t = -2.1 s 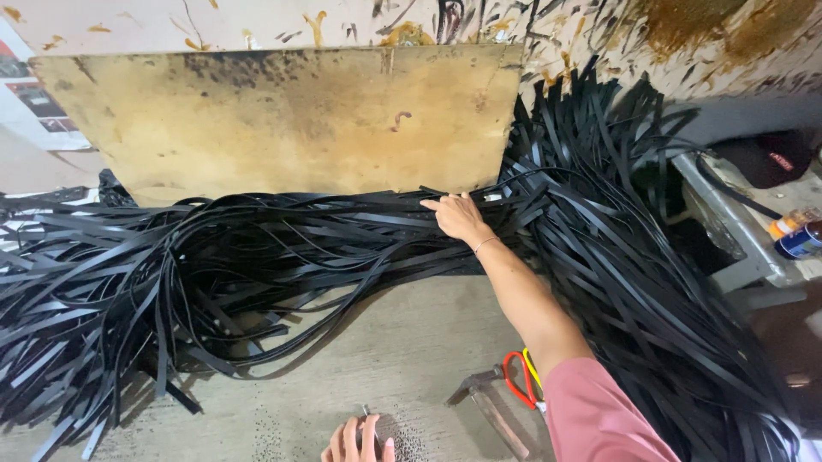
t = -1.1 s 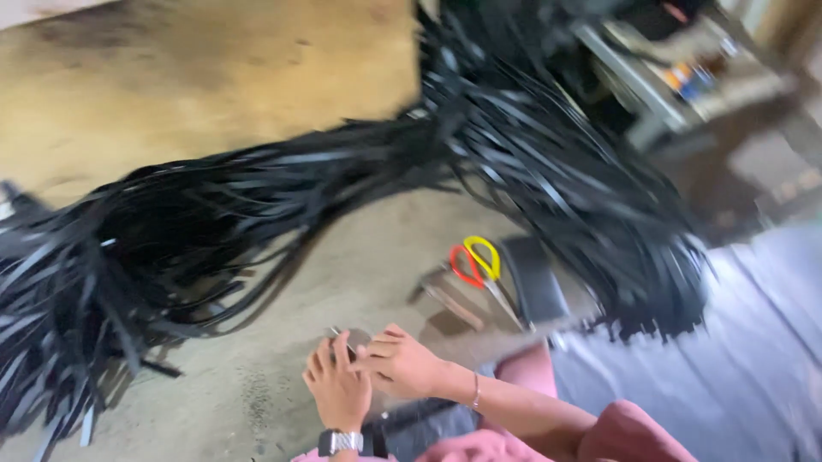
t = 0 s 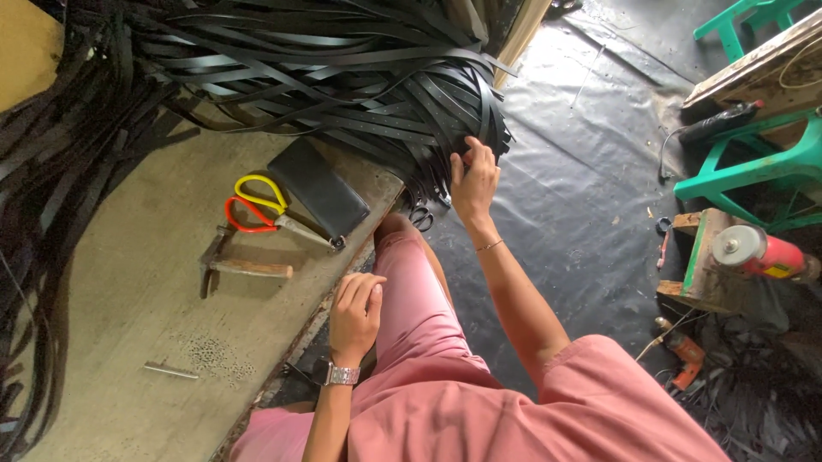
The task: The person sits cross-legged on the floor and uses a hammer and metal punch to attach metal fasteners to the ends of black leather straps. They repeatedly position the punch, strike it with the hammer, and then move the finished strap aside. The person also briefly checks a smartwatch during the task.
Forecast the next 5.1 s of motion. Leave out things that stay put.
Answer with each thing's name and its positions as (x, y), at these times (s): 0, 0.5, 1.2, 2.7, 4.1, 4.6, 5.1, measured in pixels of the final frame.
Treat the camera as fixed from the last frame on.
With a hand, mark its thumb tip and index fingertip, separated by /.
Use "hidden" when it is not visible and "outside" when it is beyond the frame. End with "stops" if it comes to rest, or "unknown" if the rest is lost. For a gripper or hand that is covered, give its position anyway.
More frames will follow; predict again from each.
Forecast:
long black leather strap: hidden (410, 134) (282, 252) (283, 262) (266, 406) outside outside
left hand: (377, 284)/(385, 279) (370, 295)/(378, 282) (293, 341)/(297, 324) (297, 377)/(319, 390) outside outside outside
right hand: (455, 157)/(467, 140) (416, 189)/(418, 189) (301, 344)/(305, 353) (293, 275)/(290, 269) (244, 325)/(239, 335) outside outside

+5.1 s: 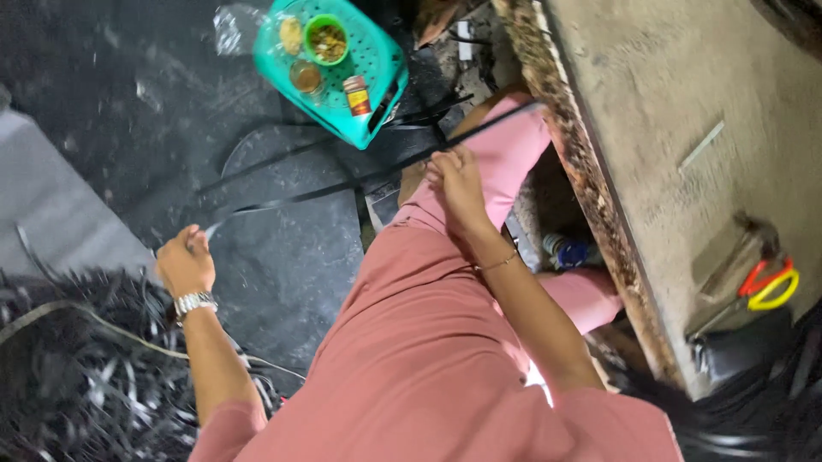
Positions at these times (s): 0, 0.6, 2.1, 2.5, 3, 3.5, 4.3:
long black leather strap: hidden hidden (748, 405) (729, 368) (723, 369) (815, 210) (765, 114)
left hand: (199, 235)/(196, 232) (471, 168)/(485, 169) (704, 326)/(699, 327) (653, 359)/(648, 359) (626, 345)/(623, 345) (587, 273)/(564, 273) (577, 192)/(570, 193)
right hand: (438, 157)/(443, 145) (561, 252)/(559, 239) (678, 404)/(678, 401) (602, 331)/(596, 332) (713, 374)/(714, 363) outside (720, 141)/(741, 128)

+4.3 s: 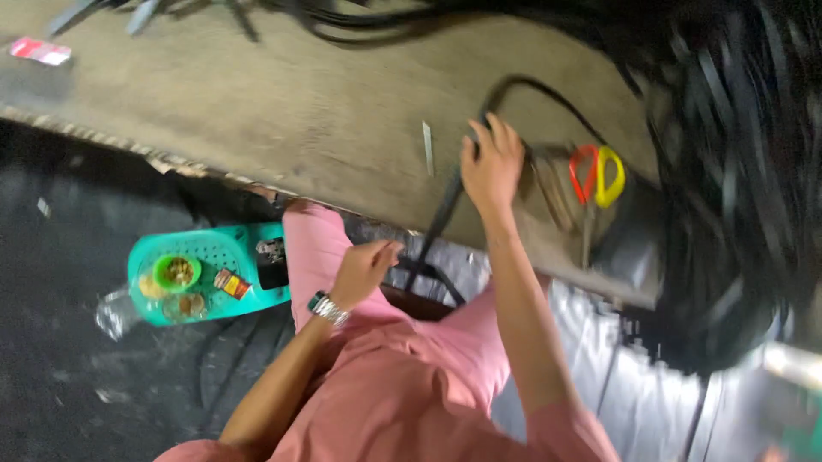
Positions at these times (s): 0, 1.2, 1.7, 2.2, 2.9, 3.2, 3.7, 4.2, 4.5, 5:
long black leather strap: (498, 92) (529, 95) (529, 88) (506, 83) stops
small red and yellow box: (231, 284) (232, 269) (241, 257) (480, 244) hidden hidden hidden hidden hidden hidden
left hand: (396, 248)/(399, 247) (245, 269)/(227, 271) (265, 259)/(240, 255) (457, 266)/(461, 249) (474, 207)/(477, 182) (474, 204)/(478, 185) (461, 184)/(470, 178) (425, 159)/(446, 145) (424, 153)/(442, 142) (422, 152)/(438, 141)
right hand: (470, 140)/(473, 124) (474, 137)/(472, 122) (478, 131)/(489, 117) (481, 249)/(483, 224) (737, 244)/(762, 220) (540, 250)/(531, 237) (503, 200)/(498, 191) (505, 191)/(494, 185) stops

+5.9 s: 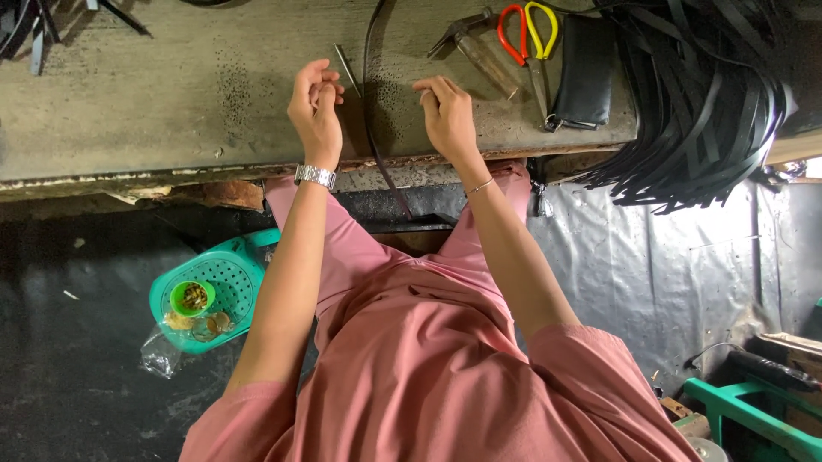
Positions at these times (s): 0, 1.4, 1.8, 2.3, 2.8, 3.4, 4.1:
left hand: (328, 85)/(332, 66) (351, 97)/(358, 81) (353, 99)/(359, 80) (353, 99)/(365, 86) (365, 97)/(373, 80) (367, 93)/(379, 83) (376, 92)/(380, 79)
right hand: (426, 90)/(414, 88) (410, 93)/(400, 95) (408, 103)/(406, 99) (411, 99)/(407, 98) (394, 103)/(403, 82) (399, 102)/(410, 84) (396, 109)/(403, 78)

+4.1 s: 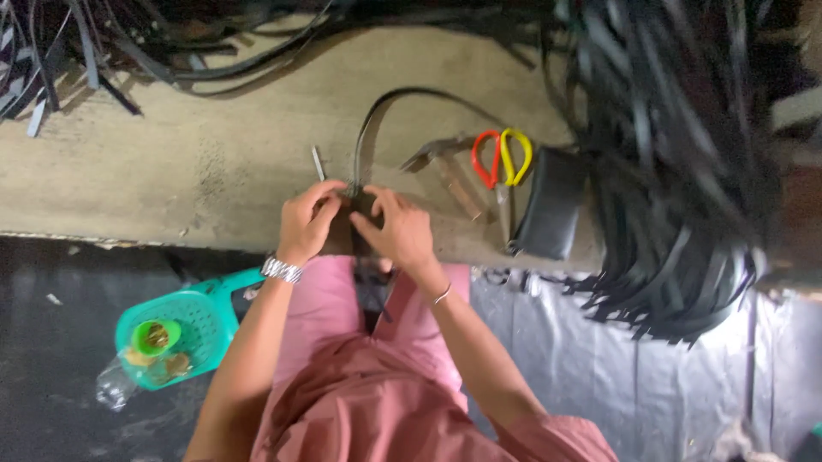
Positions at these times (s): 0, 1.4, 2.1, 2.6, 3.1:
left hand: (337, 200)/(345, 187) (362, 207)/(352, 206) stops
right hand: (356, 218)/(366, 190) (260, 262)/(284, 223) (269, 259)/(284, 230) (289, 244)/(285, 234) (282, 242)/(285, 229)

